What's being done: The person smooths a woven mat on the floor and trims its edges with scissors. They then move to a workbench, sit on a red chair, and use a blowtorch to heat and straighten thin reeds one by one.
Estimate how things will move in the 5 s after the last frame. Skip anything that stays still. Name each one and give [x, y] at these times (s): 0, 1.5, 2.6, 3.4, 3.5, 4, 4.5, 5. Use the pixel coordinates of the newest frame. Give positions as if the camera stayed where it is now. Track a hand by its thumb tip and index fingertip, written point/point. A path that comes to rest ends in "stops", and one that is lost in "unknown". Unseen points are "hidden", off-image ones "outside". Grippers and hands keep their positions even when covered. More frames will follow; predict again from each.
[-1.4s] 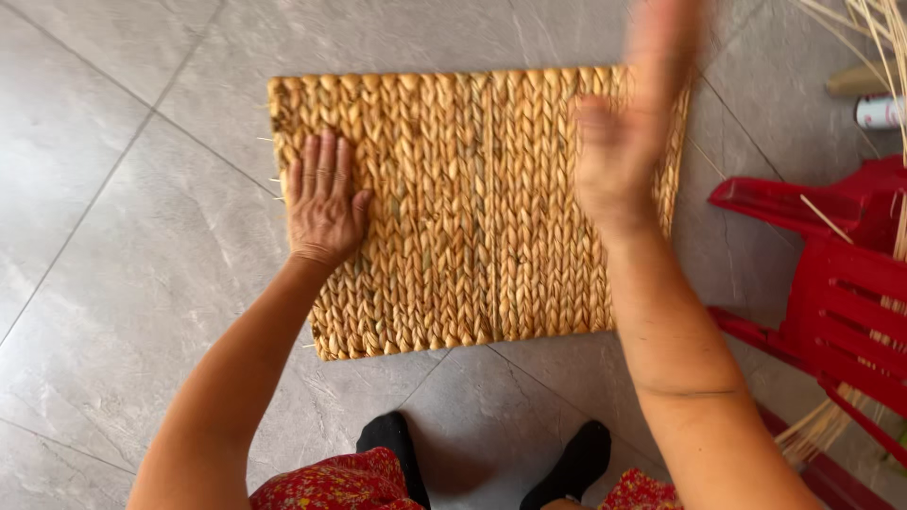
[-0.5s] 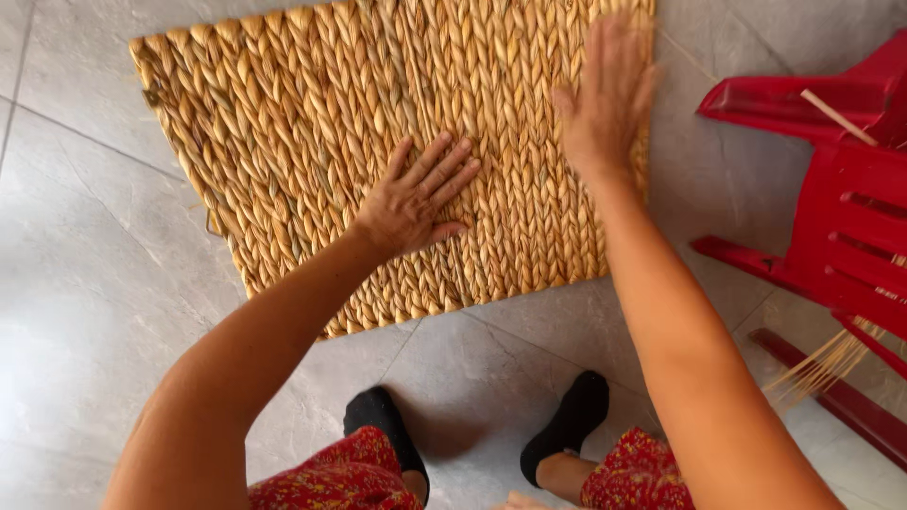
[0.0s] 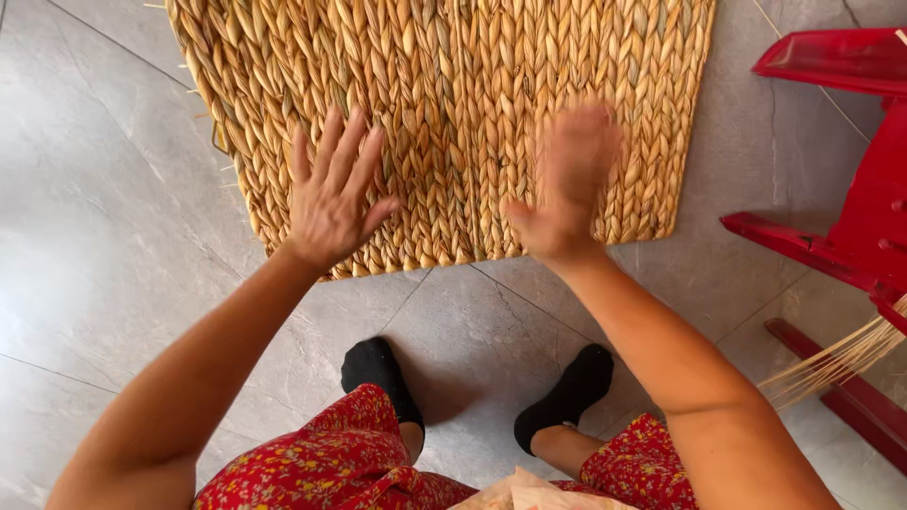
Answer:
left hand: [400, 202]/[374, 128] [266, 248]/[248, 230] [365, 265]/[303, 213] [271, 194]/[202, 154] [273, 193]/[203, 152] [264, 163]/[195, 118] [318, 218]/[271, 155] [341, 252]/[318, 182]
right hand: [520, 202]/[565, 127] [390, 240]/[369, 189] [265, 191]/[233, 136] [271, 111]/[272, 30] [366, 53]/outside [484, 107]/[515, 49] [481, 157]/[517, 108] [486, 158]/[524, 114]

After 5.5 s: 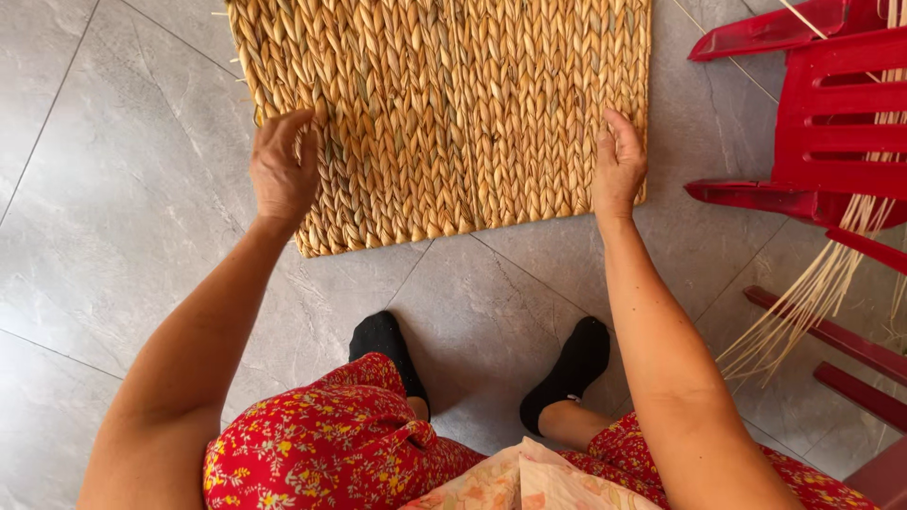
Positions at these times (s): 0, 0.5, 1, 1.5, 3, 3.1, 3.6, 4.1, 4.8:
dark metal scissors: hidden hidden hidden hidden [521, 105] [520, 104] [521, 112] [519, 162] [484, 177]
left hand: [310, 127]/[311, 116] [305, 182]/[310, 118] [348, 216]/[353, 162] [430, 160]/[440, 100] [454, 72]/[455, 64] [458, 74]/[456, 60] [453, 71]/[454, 49] [284, 96]/[242, 73] [348, 73]/[317, 33]
right hand: [601, 133]/[605, 110] outside [633, 256]/[640, 237] [601, 313]/[595, 285] [544, 143]/[546, 95] [541, 141]/[544, 92] [537, 144]/[538, 101] [530, 187]/[532, 150] [498, 209]/[495, 164]

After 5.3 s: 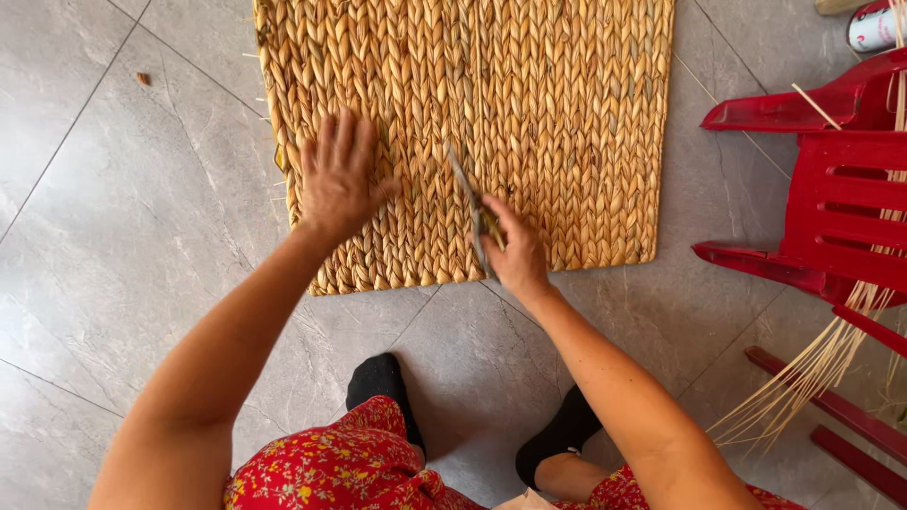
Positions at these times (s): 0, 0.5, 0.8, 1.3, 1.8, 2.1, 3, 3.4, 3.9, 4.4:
dark metal scissors: [475, 210] [450, 101] [447, 93] [446, 106] [579, 208] [544, 240] [546, 237] [537, 229] [559, 170] [557, 177]
left hand: [399, 187]/[365, 124] [405, 200]/[363, 126] [406, 199]/[367, 126] [399, 203]/[361, 128] [281, 185]/[242, 138] [277, 185]/[220, 130] [381, 223]/[393, 177] [385, 218]/[400, 171] [390, 211]/[404, 167] [371, 178]/[381, 151]
right hand: [473, 229]/[481, 195] [446, 127]/[462, 87] [442, 112]/[461, 73] [439, 129]/[456, 98] [557, 226]/[582, 214] [528, 252]/[557, 232] [523, 244]/[547, 232] [524, 255]/[549, 227] [541, 173]/[572, 154] [539, 191]/[563, 181]

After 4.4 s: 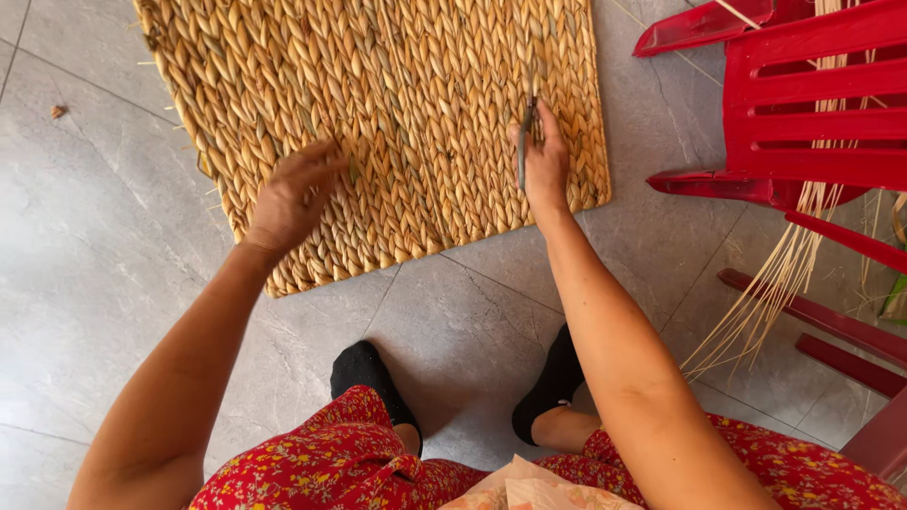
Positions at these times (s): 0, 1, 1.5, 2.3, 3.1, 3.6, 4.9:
woven straw mat: [390, 116] [367, 257] [385, 412] hidden hidden hidden hidden
dark metal scissors: [529, 116] [413, 277] [415, 361] outside outside outside outside
left hand: [337, 178]/[338, 147] [166, 312]/[155, 308] [183, 435]/[201, 418] outside outside outside [311, 116]/[326, 124]
right hand: [514, 138]/[540, 119] [422, 314]/[434, 270] [414, 394]/[437, 344] outside outside outside/[899, 149] outside

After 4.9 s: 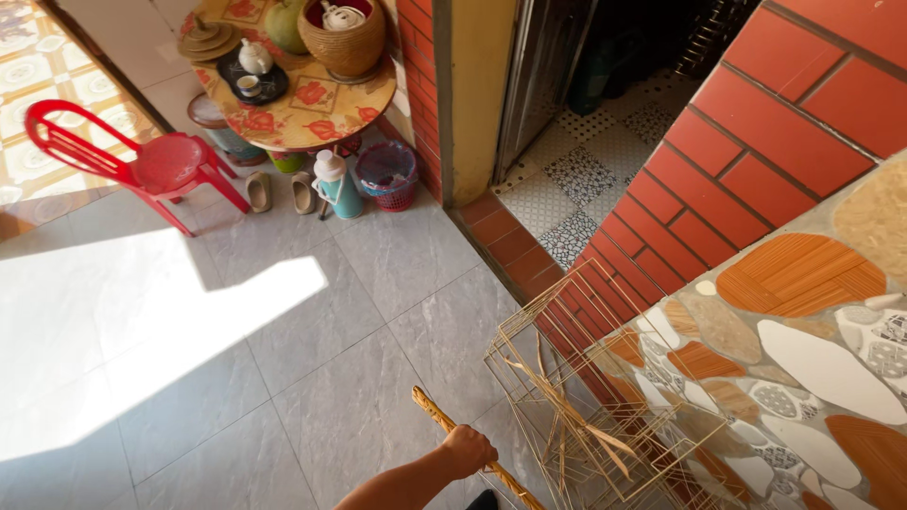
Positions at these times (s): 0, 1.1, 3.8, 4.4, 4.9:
woven straw mat: [475, 446] [470, 368] hidden [518, 277] [518, 277]
left hand: [480, 460]/[481, 462] [477, 373]/[498, 359] [555, 340]/[562, 330] [535, 430]/[549, 414] outside
right hand: [560, 437]/[540, 445] [560, 446]/[555, 448] outside [778, 405]/[783, 384] outside

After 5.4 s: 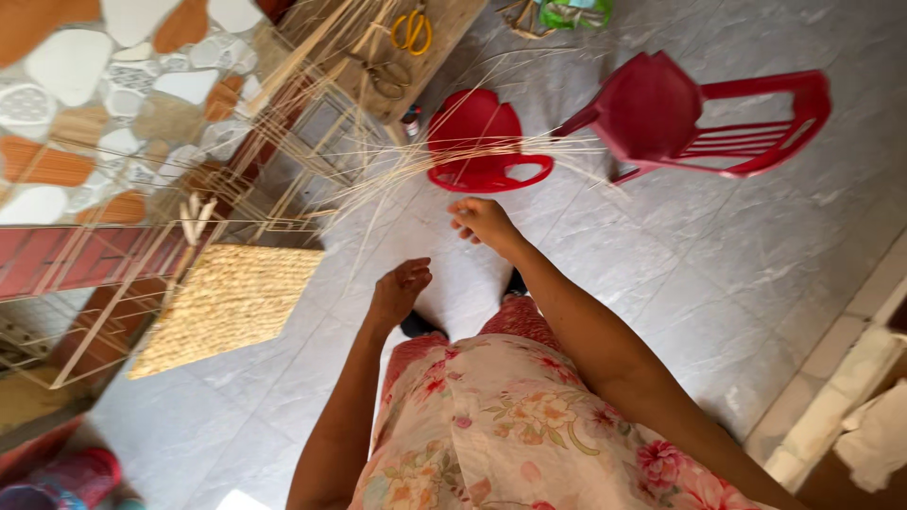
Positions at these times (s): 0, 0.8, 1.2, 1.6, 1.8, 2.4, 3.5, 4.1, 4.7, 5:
gas canister blowtorch with blue head: [411, 122] [411, 122] [411, 122] [411, 122] hidden hidden [431, 103] [442, 93] [467, 45] [499, 24]
left hand: [426, 275]/[425, 259] [478, 186]/[473, 178] [489, 135]/[481, 130] [496, 115]/[490, 115] [500, 109]/[493, 113] [484, 135]/[472, 148] [469, 161]/[456, 170] [469, 177]/[456, 184] [464, 162]/[450, 174] [477, 159]/[467, 163]
right hand: [458, 214]/[452, 210] [562, 144]/[555, 143] [586, 56]/[578, 56] [577, 4]/[569, 7] [540, 9]/[533, 15] [521, 43]/[519, 52] [453, 113]/[457, 112] [468, 99]/[457, 92] [485, 66]/[470, 63] [499, 38]/[485, 34]

